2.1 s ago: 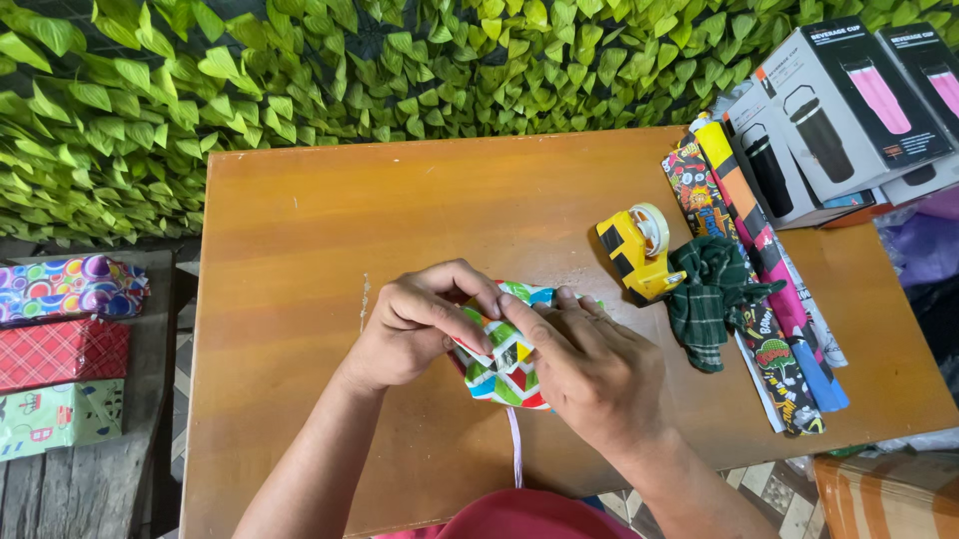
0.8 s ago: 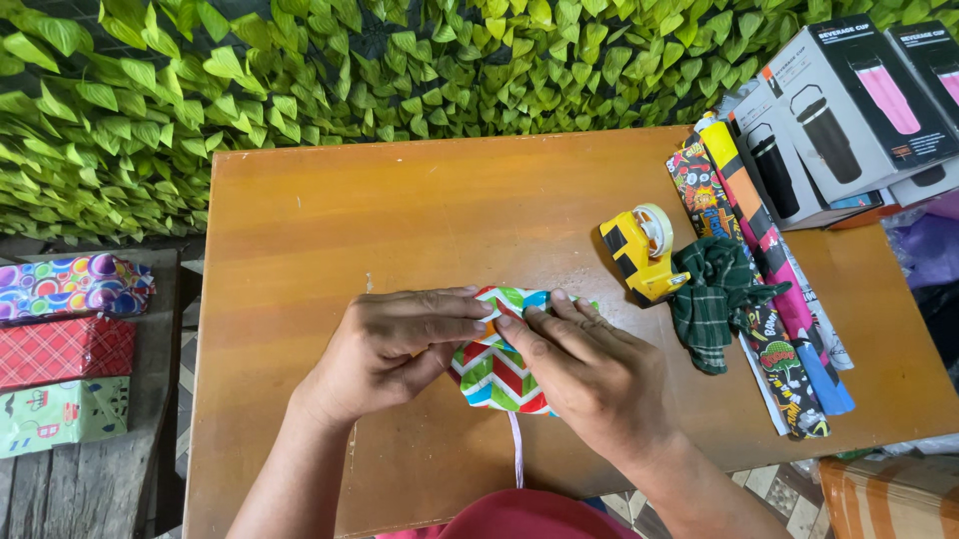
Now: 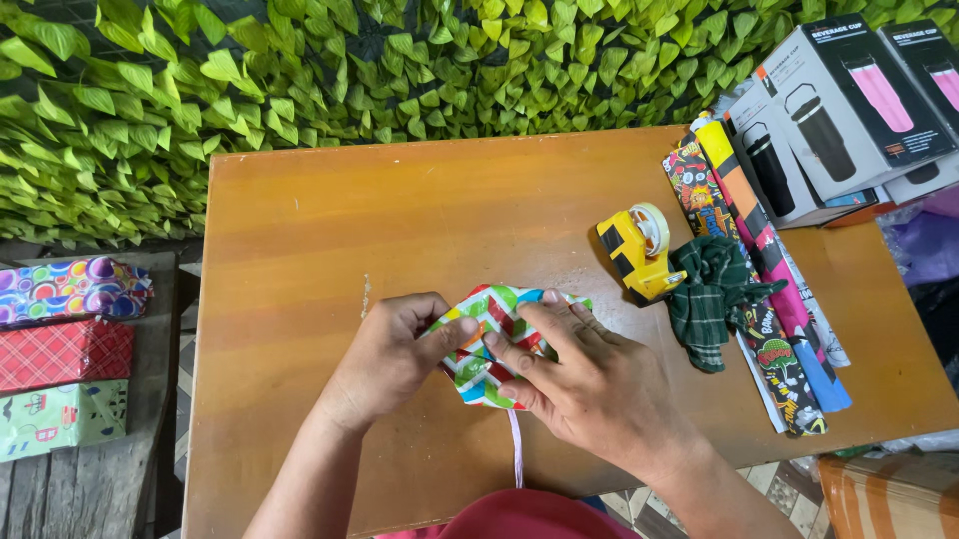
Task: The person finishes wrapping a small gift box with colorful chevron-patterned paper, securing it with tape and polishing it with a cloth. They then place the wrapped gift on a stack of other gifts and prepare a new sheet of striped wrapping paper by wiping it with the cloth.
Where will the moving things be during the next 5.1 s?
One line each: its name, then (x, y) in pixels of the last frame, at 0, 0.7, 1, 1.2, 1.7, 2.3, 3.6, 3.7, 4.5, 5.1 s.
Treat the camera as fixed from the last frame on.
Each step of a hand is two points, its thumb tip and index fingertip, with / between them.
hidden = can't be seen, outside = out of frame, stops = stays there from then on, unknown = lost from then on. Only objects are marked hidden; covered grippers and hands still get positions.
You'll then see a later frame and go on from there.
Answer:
gift box wrapped in chevron paper: (506, 346) (512, 350) (529, 366) (540, 358) (528, 349) (530, 352) (535, 372) (536, 375) (541, 386) (547, 394)
left hand: (466, 327)/(452, 351) (464, 314)/(454, 327) (513, 301)/(510, 303) (534, 288)/(530, 295) (495, 312)/(487, 314) (507, 330)/(507, 320) (483, 336)/(510, 309) (484, 339)/(512, 313) (504, 337)/(528, 324) (512, 341)/(537, 344)
right hand: (499, 384)/(494, 340) (559, 362)/(551, 315) (581, 344)/(582, 310) (570, 329)/(560, 298) (554, 318)/(558, 299) (554, 324)/(529, 286) (551, 323)/(536, 301) (557, 326)/(537, 309) (552, 351)/(544, 314) (573, 361)/(550, 346)

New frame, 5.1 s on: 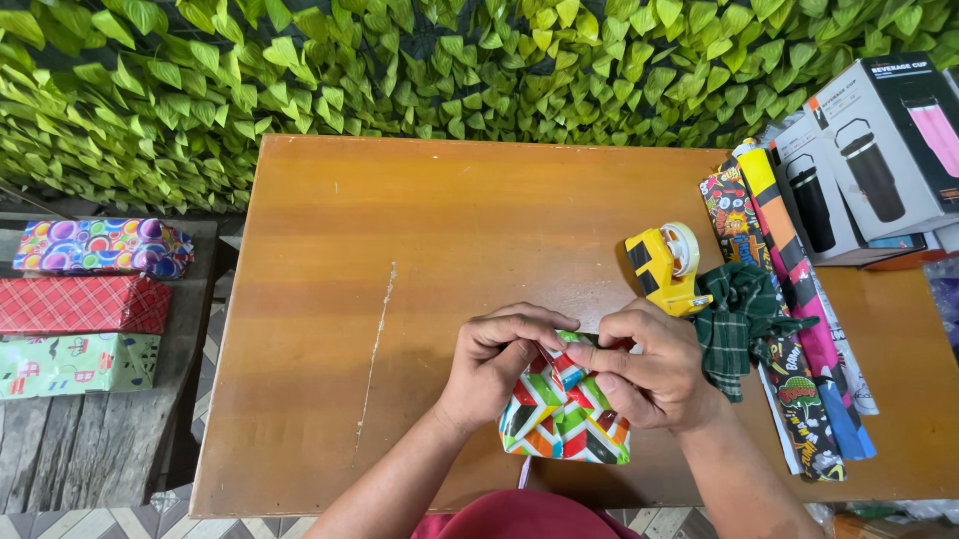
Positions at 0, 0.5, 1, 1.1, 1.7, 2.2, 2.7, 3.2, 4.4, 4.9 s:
gift box wrapped in chevron paper: (563, 398) (559, 402) (559, 392) (558, 393) (560, 403) (565, 404) (568, 401) (562, 388) (546, 295) (571, 287)
left hand: (534, 342)/(559, 348) (539, 339)/(549, 338) (533, 325)/(544, 326) (534, 327)/(545, 326) (566, 368)/(558, 347) (550, 330)/(564, 336) (542, 317)/(562, 330) (537, 448)/(569, 362) (563, 344)/(591, 329) (583, 339)/(618, 325)
right hand: (595, 369)/(573, 350) (573, 393)/(571, 365) (603, 428)/(565, 375) (601, 455)/(558, 382) (605, 450)/(580, 395) (605, 453)/(569, 398) (612, 463)/(566, 391) (592, 461)/(597, 376) (719, 285)/(706, 282) (689, 284)/(684, 291)

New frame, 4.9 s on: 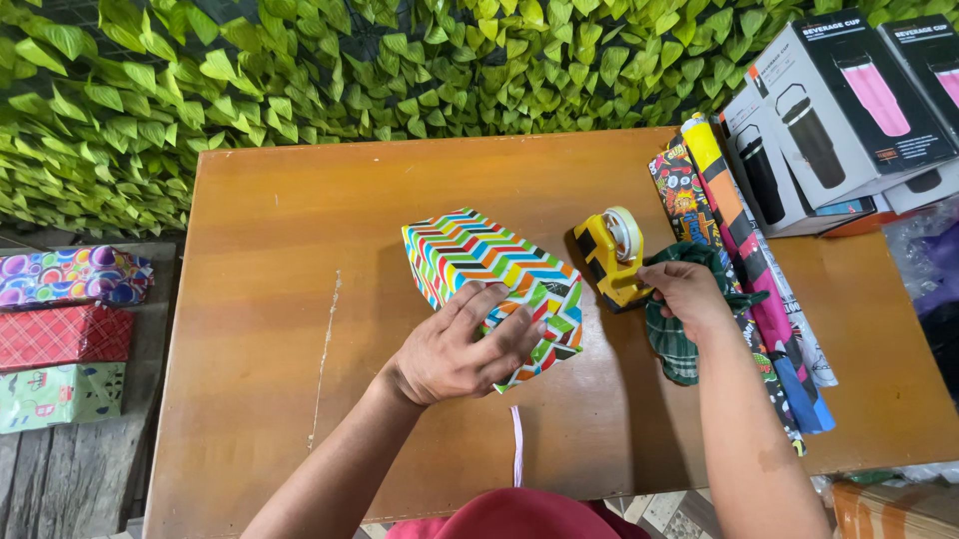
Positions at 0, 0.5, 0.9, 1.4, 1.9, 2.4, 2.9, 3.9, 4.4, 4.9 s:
left hand: (511, 342)/(540, 326) (504, 349)/(533, 310) (504, 343)/(535, 305) (503, 353)/(534, 314) (498, 360)/(528, 322) (496, 360)/(526, 327) (508, 356)/(531, 338) (523, 362)/(540, 355) (523, 367)/(526, 362) (519, 364)/(526, 360)
right hand: (644, 271)/(640, 279) (660, 294)/(657, 295) (649, 307)/(646, 311) (641, 307)/(642, 308) (643, 303)/(644, 304) (645, 316)/(646, 315) (574, 344)/(577, 343) (556, 339)/(579, 343) (554, 339)/(566, 290) (565, 342)/(566, 292)

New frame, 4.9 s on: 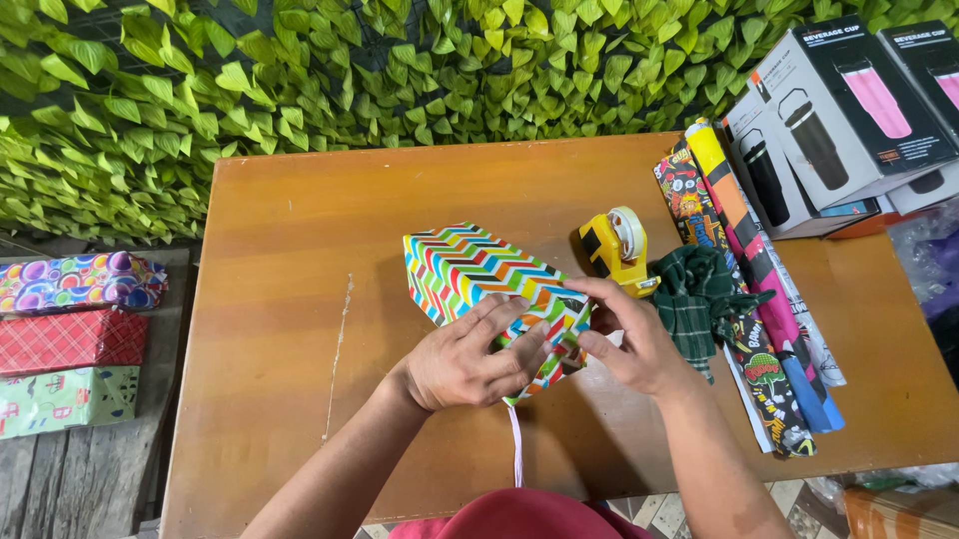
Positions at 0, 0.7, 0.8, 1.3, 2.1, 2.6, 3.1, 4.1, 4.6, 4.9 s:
gift box wrapped in chevron paper: (499, 299) (493, 247) (489, 244) (495, 249) (495, 249) (495, 249) (488, 248) (514, 275) (520, 265) (523, 257)
left hand: (525, 357)/(533, 352) (540, 335)/(578, 316) (559, 365)/(578, 325) (645, 319)/(626, 278) (639, 300)/(632, 285) (639, 323)/(653, 277) (524, 308)/(601, 280) (508, 328)/(539, 323) (530, 335)/(557, 339) (541, 342)/(558, 351)
right hand: (571, 337)/(572, 287) (661, 285)/(655, 271) (667, 283)/(661, 271) (654, 270)/(643, 284) (653, 301)/(649, 308) (660, 307)/(653, 313) (663, 350)/(650, 349) (561, 357)/(561, 359) (565, 352)/(569, 354) (563, 355)/(581, 368)

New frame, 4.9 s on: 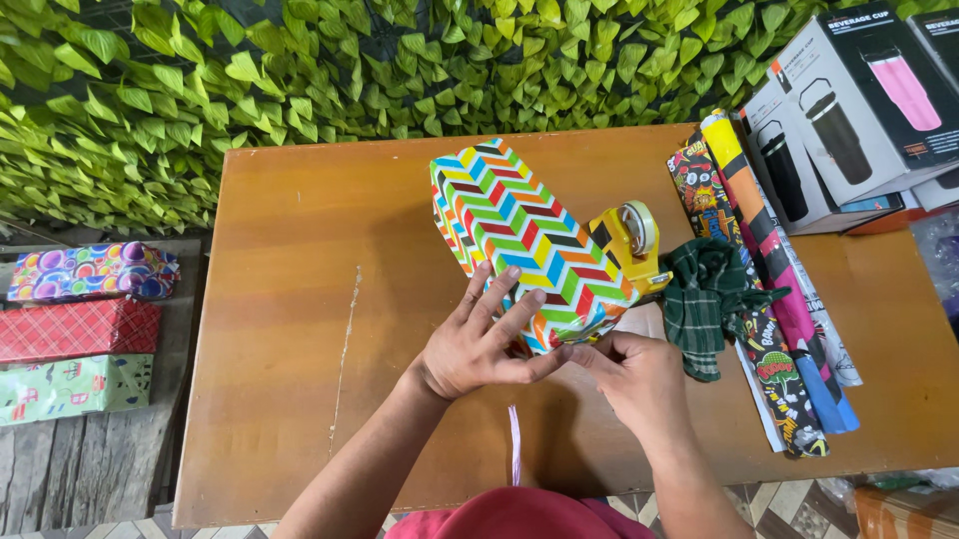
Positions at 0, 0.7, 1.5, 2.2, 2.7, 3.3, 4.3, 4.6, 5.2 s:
gift box wrapped in chevron paper: (529, 247) (533, 295) (537, 303) (556, 305) (573, 287) (511, 231) stops
left hand: (546, 335)/(565, 344) (528, 368)/(549, 329) (523, 376)/(540, 336) (523, 363)/(532, 261) (562, 351)/(557, 273) (515, 285)/(432, 201) (627, 304)/(623, 288) (626, 303)/(621, 286) (639, 345)/(642, 341)
right hand: (570, 348)/(588, 362) (579, 357)/(609, 291) (601, 343)/(612, 295) (608, 336)/(626, 283) (663, 313)/(643, 293) (654, 262)/(647, 273) (642, 298)/(639, 303) (635, 308)/(637, 310) (668, 345)/(640, 334)

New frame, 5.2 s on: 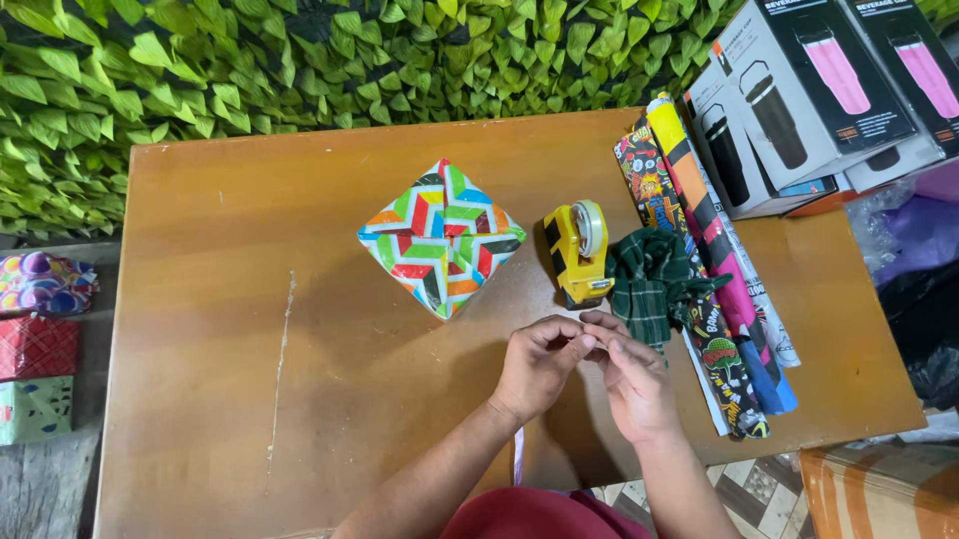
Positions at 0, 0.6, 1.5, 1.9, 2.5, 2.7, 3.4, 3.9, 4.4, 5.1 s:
gift box wrapped in chevron paper: (442, 240) (442, 240) (444, 277) (447, 282) (444, 282) (447, 280) (444, 284) (462, 292) (463, 300) (457, 299)
left hand: (588, 343)/(592, 338) (557, 372)/(555, 365) (481, 339)/(427, 316) (484, 348)/(440, 327) (487, 351)/(451, 330) (486, 351)/(454, 332) (483, 356)/(466, 349) (488, 366)/(470, 355) (487, 369)/(450, 340) (480, 368)/(432, 327)
right hand: (617, 342)/(590, 331) (570, 367)/(571, 355) (548, 358)/(549, 347) (531, 356)/(535, 343) (528, 348)/(536, 334) (526, 346)/(535, 332) (517, 346)/(566, 314) (539, 345)/(565, 296) (534, 344)/(555, 294) (520, 354)/(546, 294)

